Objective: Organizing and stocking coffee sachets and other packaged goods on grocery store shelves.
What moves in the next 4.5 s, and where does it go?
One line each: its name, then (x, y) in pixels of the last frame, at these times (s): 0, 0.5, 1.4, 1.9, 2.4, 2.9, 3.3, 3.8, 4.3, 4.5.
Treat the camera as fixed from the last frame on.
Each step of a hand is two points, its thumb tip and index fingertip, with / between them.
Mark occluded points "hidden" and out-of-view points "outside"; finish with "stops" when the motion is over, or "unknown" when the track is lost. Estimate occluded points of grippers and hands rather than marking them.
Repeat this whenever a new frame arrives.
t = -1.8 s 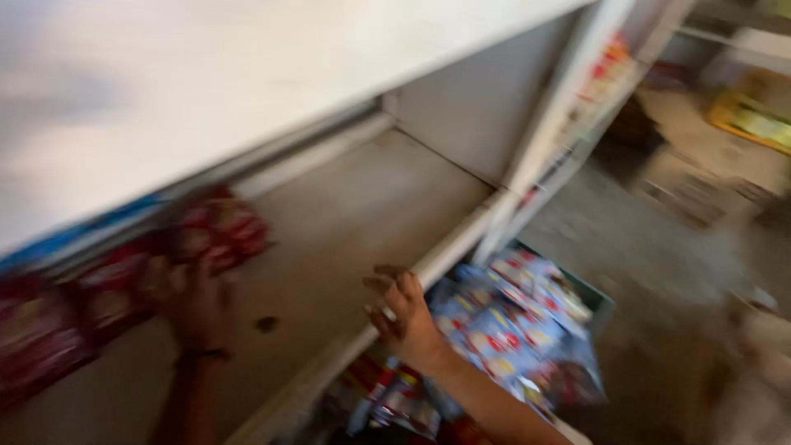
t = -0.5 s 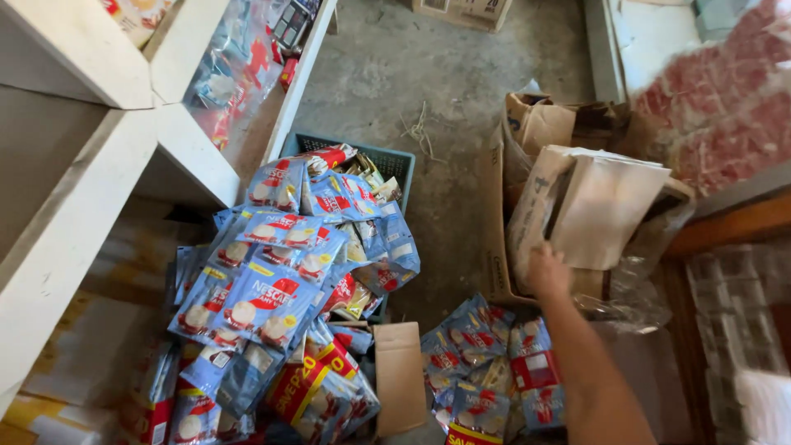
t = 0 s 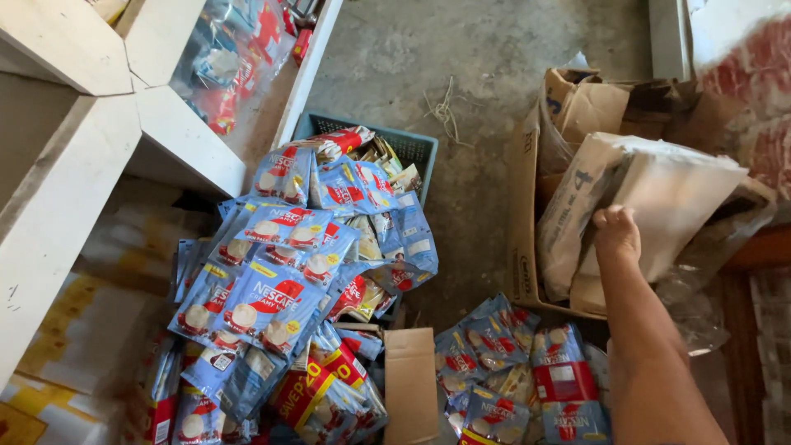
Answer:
folded brown cardboard sheet: (649, 225) (586, 275) (412, 413) outside outside outside outside outside outside outside
right hand: (609, 238)/(606, 233) (634, 325)/(640, 323) (447, 400)/(449, 357) outside outside outside outside outside outside outside

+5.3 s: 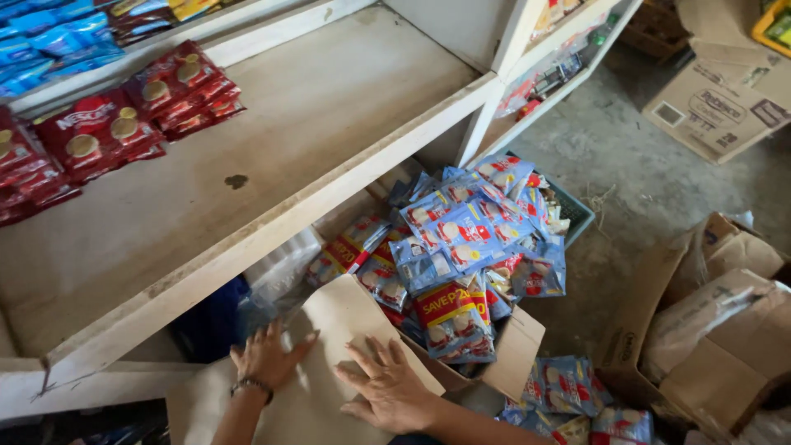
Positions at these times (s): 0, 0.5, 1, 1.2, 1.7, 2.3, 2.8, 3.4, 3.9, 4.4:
folded brown cardboard sheet: (303, 377) (309, 373) (309, 376) (307, 374) (315, 351) (316, 358) (316, 356) (313, 359) stops
long strip of red Nescafe Original sachets: hidden hidden hidden hidden hidden hidden (503, 269) (473, 271) (484, 240) (495, 234)
left hand: (313, 338)/(282, 317) (312, 348)/(282, 329) (315, 352)/(287, 328) (312, 353)/(285, 329) (313, 350)/(287, 329) (316, 349)/(290, 334) (317, 347)/(292, 330) stops
right hand: (346, 411)/(339, 368) (393, 370)/(381, 337) (481, 346)/(495, 347) (511, 299)/(507, 299) (490, 257)/(527, 251) (498, 257)/(516, 255) (496, 253)/(496, 247) (468, 270)/(478, 249) (497, 240)/(488, 232) (527, 232)/(511, 222)

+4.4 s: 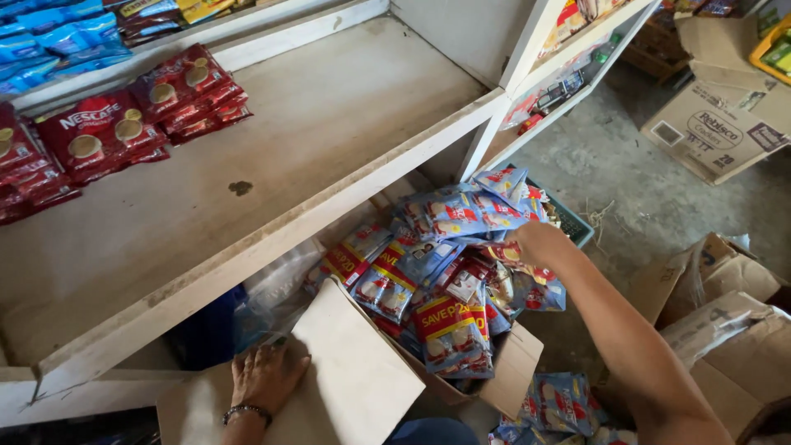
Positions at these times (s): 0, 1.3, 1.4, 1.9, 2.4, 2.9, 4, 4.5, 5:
folded brown cardboard sheet: (300, 377) (303, 367) (305, 369) (302, 367) (303, 366) (301, 372) (293, 388) (291, 393) outside
long strip of red Nescafe Original sachets: (494, 257) (467, 315) (467, 315) (467, 315) (457, 312) (460, 318) (601, 186) hidden hidden
strip of light blue Nescafe sachets: (426, 262) (467, 259) (470, 260) (524, 193) (554, 307) stops
left hand: (308, 361)/(284, 342) (302, 365)/(280, 347) (301, 367)/(279, 349) (302, 365)/(280, 349) (301, 365)/(279, 348) (303, 366)/(280, 350) (292, 374)/(282, 346) (298, 367)/(290, 343) (384, 345)/(375, 281)
right hand: (526, 255)/(510, 245) (416, 291)/(407, 276) (420, 277)/(420, 276) (522, 219)/(542, 204) (457, 278)/(473, 278) (487, 283)/(486, 284) (712, 132)/(746, 106) unknown

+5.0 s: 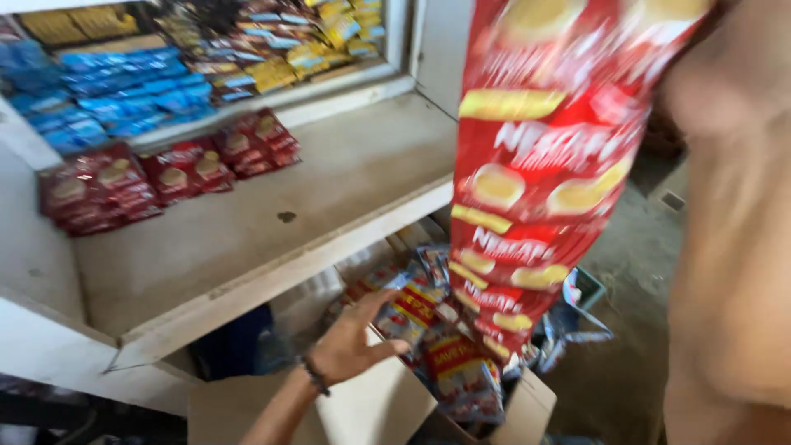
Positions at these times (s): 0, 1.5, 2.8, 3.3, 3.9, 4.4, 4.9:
folded brown cardboard sheet: (315, 402) (315, 402) (322, 432) (310, 438) (333, 421) (319, 417) (321, 441)
long strip of red Nescafe Original sachets: hidden (418, 351) (423, 349) (407, 322) (424, 312) (411, 325) (408, 327)
left hand: (402, 345)/(396, 292) (407, 332)/(416, 332) outside outside/(213, 425) (312, 337)/(303, 329) (277, 314)/(272, 342) (320, 353)/(306, 362)

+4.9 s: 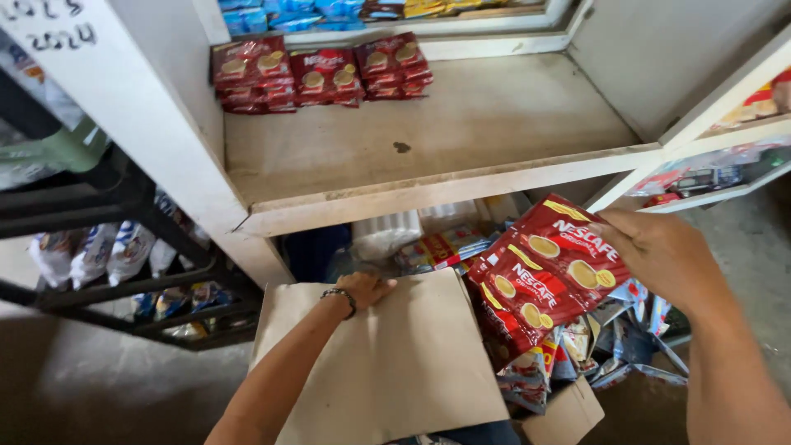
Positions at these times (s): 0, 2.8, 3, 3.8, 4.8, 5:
folded brown cardboard sheet: (377, 358) (478, 337) stops
long strip of red Nescafe Original sachets: (544, 282) (727, 143) (726, 157) (679, 216) (645, 231) (655, 239)
left hand: (393, 285)/(377, 289) (605, 230)/(600, 226) (588, 241)/(590, 232) (703, 114)/(691, 111) (677, 114)/(679, 116) (699, 83)/(698, 98)

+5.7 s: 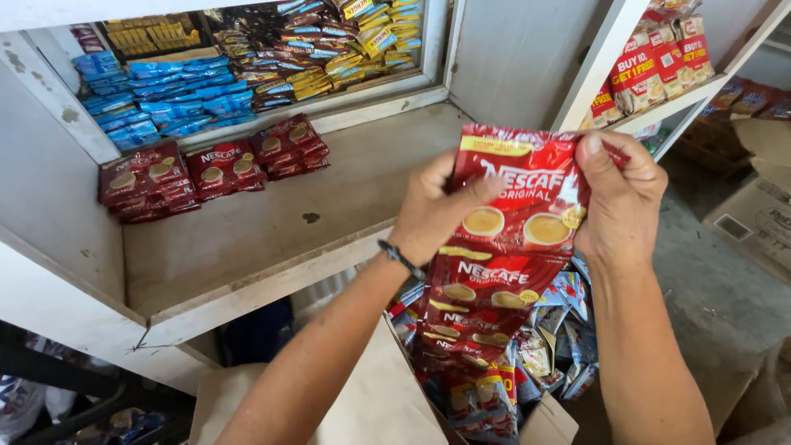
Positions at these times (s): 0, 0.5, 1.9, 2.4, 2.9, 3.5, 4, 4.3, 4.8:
long strip of red Nescafe Original sachets: (492, 266) (496, 243) (544, 205) (520, 181) (441, 117) (419, 162) (307, 173) (207, 168) (193, 193)
left hand: (494, 187)/(493, 165) (497, 198)/(496, 182) (451, 324)/(447, 340) (458, 296)/(453, 274) (410, 190)/(404, 166) (388, 296)/(391, 282) (281, 293)/(272, 226) (57, 17)/outside outside
right hand: (591, 144)/(586, 138) (548, 190)/(565, 136) unknown

